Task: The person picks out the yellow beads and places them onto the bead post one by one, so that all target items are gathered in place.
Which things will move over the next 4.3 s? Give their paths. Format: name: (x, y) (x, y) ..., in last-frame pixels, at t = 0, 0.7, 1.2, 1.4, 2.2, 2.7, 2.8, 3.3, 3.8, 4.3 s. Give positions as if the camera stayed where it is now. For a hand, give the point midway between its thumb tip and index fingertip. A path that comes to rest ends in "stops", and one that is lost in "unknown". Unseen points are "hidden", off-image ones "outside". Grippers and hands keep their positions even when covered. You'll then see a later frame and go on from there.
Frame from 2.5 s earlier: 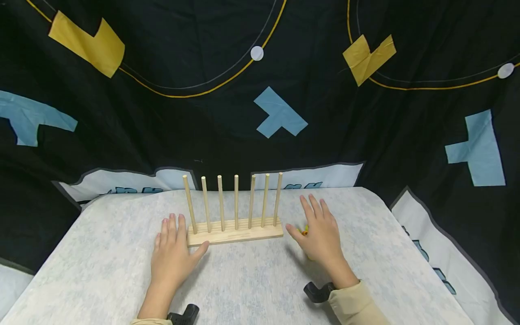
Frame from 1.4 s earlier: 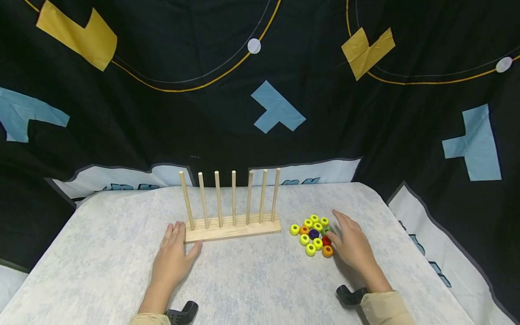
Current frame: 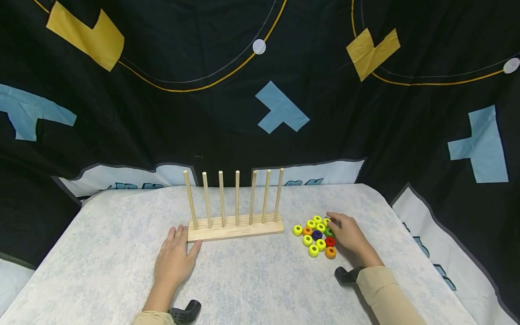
yellow bead: (327, 222) (329, 222) (329, 222) (329, 222) (326, 216) (306, 222) (300, 225) (269, 229) (239, 221) (228, 200)
right hand: (319, 217) (322, 217) (322, 219) (320, 220) (318, 214) (298, 220) (292, 223) (262, 228) (233, 222) (222, 201)

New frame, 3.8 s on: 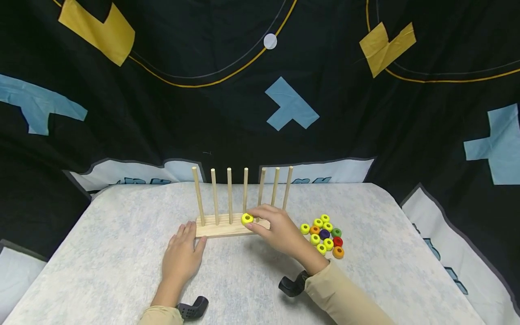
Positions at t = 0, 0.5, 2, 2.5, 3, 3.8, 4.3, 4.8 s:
yellow bead: (247, 218) (237, 197) (202, 161) (193, 164) (194, 167) (194, 170) stops
right hand: (241, 219) (230, 198) (197, 162) (188, 164) (188, 167) (189, 171) stops

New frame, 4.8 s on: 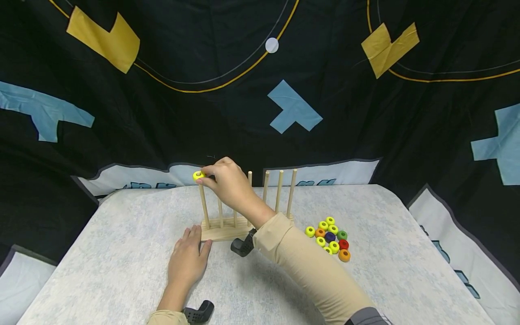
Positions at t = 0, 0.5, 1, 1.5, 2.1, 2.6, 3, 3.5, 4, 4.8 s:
yellow bead: (198, 176) (199, 177) (207, 227) stops
right hand: (194, 177) (195, 178) (195, 178) (196, 179) (215, 211) (244, 237) (274, 237) (305, 227) (303, 227) (300, 229)

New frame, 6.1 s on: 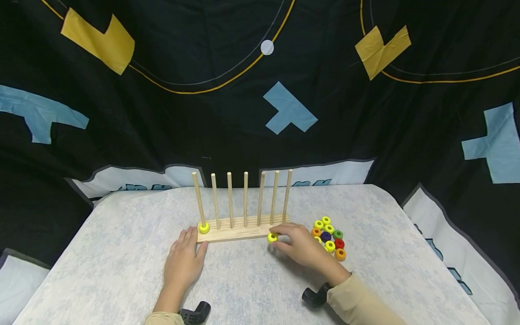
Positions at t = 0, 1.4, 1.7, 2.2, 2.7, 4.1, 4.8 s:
yellow bead: (272, 237) (232, 211) (231, 196) (228, 178) (226, 168) (195, 169) (203, 223)
right hand: (265, 236) (224, 212) (224, 197) (221, 179) (220, 168) (188, 171) (187, 174)

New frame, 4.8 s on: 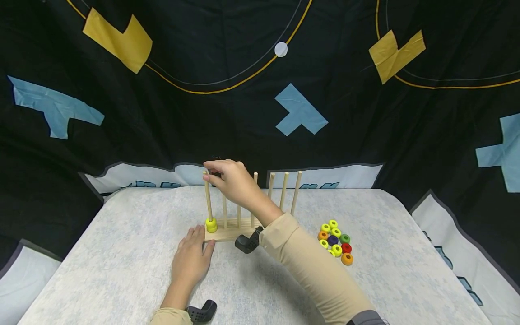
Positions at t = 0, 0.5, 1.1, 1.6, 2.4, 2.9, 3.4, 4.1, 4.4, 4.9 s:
right hand: (198, 172) (203, 177) (211, 201) (224, 224) (249, 252) (267, 260) (287, 259) (310, 249) (313, 245) (312, 243)

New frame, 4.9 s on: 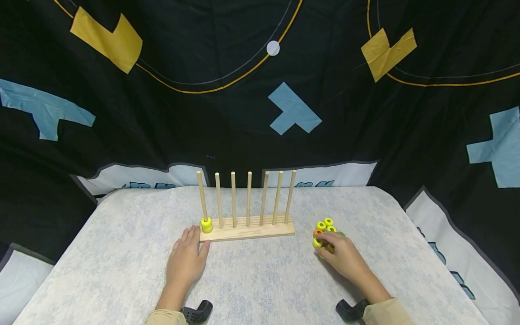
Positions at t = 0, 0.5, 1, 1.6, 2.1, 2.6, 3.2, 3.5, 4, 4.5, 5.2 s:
yellow bead: (317, 243) (316, 242) (313, 243) (311, 243) (301, 240) (286, 242) (264, 243) (256, 241) (249, 231) (250, 210) (246, 192)
right hand: (308, 241) (305, 241) (303, 241) (300, 241) (291, 239) (277, 241) (256, 242) (248, 241) (242, 231) (242, 211) (239, 193)

